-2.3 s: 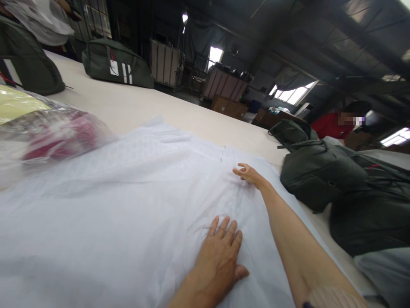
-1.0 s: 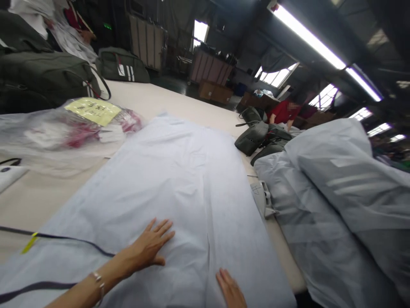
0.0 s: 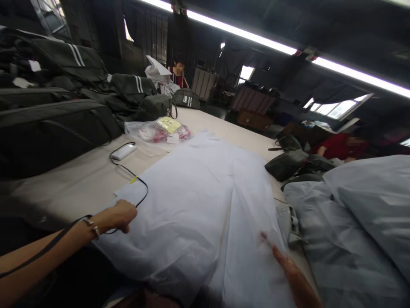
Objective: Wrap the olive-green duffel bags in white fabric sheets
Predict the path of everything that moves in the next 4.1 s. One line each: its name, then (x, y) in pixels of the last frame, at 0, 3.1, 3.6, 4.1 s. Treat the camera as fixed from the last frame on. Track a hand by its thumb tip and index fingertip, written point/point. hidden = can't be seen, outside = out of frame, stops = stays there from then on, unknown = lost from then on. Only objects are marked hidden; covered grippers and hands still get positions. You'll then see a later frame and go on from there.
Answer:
white fabric sheet: (195, 210) (208, 187) stops

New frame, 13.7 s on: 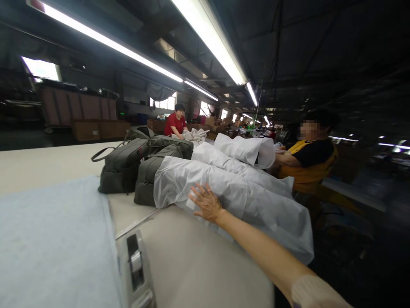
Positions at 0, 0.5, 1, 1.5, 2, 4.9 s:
duffel bag wrapped in white fabric: (234, 204) (246, 201) (240, 218) stops
right hand: (196, 214)/(191, 195) (198, 195)/(195, 182) outside/(135, 271) unknown

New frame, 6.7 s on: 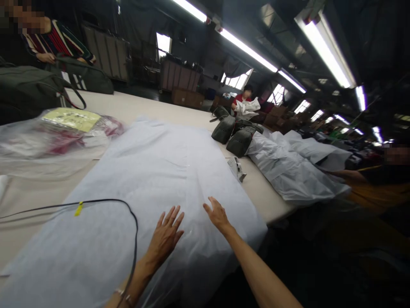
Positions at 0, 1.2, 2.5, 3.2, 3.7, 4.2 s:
white fabric sheet: (157, 201) (157, 201) (159, 190) (160, 192) (182, 176) (184, 196)
left hand: (179, 230)/(184, 216) (187, 229)/(193, 218) (199, 251)/(200, 253) (199, 247)/(210, 240) unknown
right hand: (205, 205)/(208, 200) (211, 221)/(206, 208) (215, 251)/(206, 231) (210, 242)/(203, 235) (247, 174)/(244, 174) (241, 171)/(241, 173)

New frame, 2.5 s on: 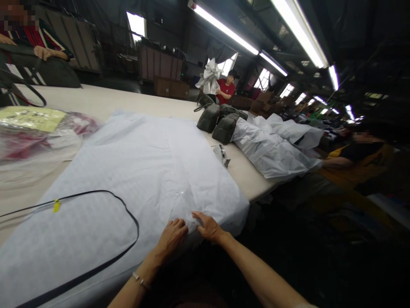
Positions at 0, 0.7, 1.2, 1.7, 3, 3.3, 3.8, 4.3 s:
white fabric sheet: (144, 184) (144, 185) (164, 167) (168, 186) (164, 189) (157, 191) stops
left hand: (184, 232)/(186, 234) (184, 229)/(195, 221) unknown
right hand: (199, 230)/(191, 215) (194, 223)/(187, 218) (229, 158)/(227, 159) (225, 156)/(226, 158) unknown

